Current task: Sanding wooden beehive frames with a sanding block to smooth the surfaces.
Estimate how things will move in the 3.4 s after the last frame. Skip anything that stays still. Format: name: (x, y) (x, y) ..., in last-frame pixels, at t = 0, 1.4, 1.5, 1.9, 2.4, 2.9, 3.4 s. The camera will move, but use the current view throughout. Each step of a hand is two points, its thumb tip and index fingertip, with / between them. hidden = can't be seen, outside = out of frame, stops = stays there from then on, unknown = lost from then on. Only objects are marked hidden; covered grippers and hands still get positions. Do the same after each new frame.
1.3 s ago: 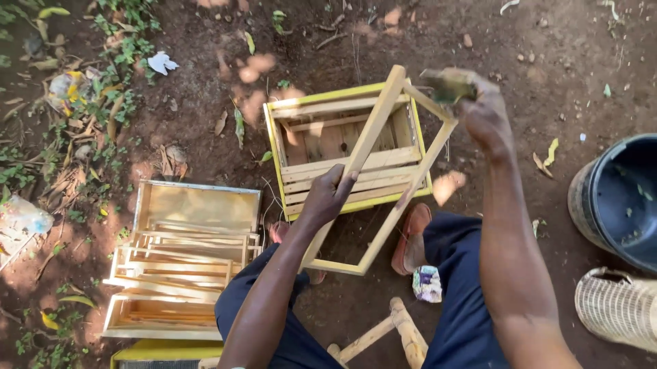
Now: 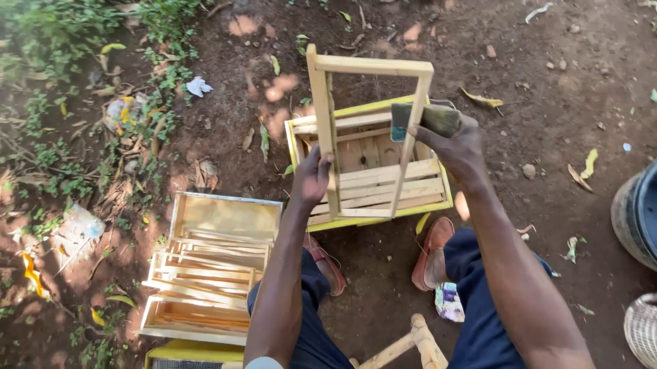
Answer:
wooden beehive frame: (368, 138) (371, 130) (376, 125) (416, 134) (415, 176) (395, 137) (357, 98)
grey-green sanding block: (423, 121) (410, 146) (407, 129) (391, 111) (498, 86) (497, 89) (409, 108)
left hand: (335, 156)/(337, 147) (332, 163)/(337, 154) (339, 163)/(343, 155) (365, 189)/(359, 175) (362, 207)/(358, 195) (334, 180)/(339, 168) (304, 163)/(311, 151)
right hand: (405, 132)/(422, 113) (432, 157)/(410, 140) (424, 144)/(405, 124) (384, 128)/(376, 118) (492, 103)/(490, 78) (496, 98)/(494, 78) (413, 129)/(398, 120)

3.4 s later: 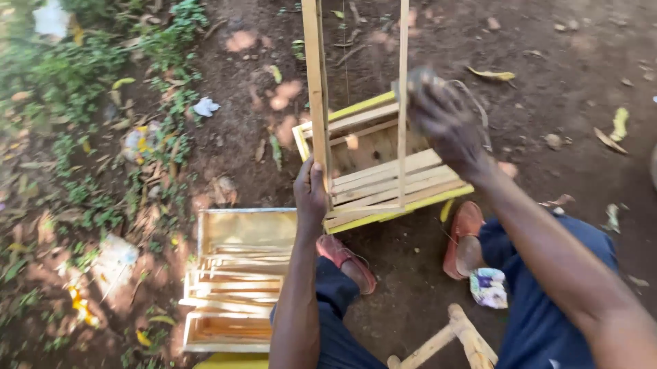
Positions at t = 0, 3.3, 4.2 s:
wooden beehive frame: (359, 92) outside outside
grey-green sanding block: (414, 94) hidden (476, 295)
left hand: (316, 164)/(321, 152) outside (473, 301)/(472, 288)
right hand: (421, 114)/(405, 107) (380, 185)/(367, 181) (568, 334)/(569, 311)

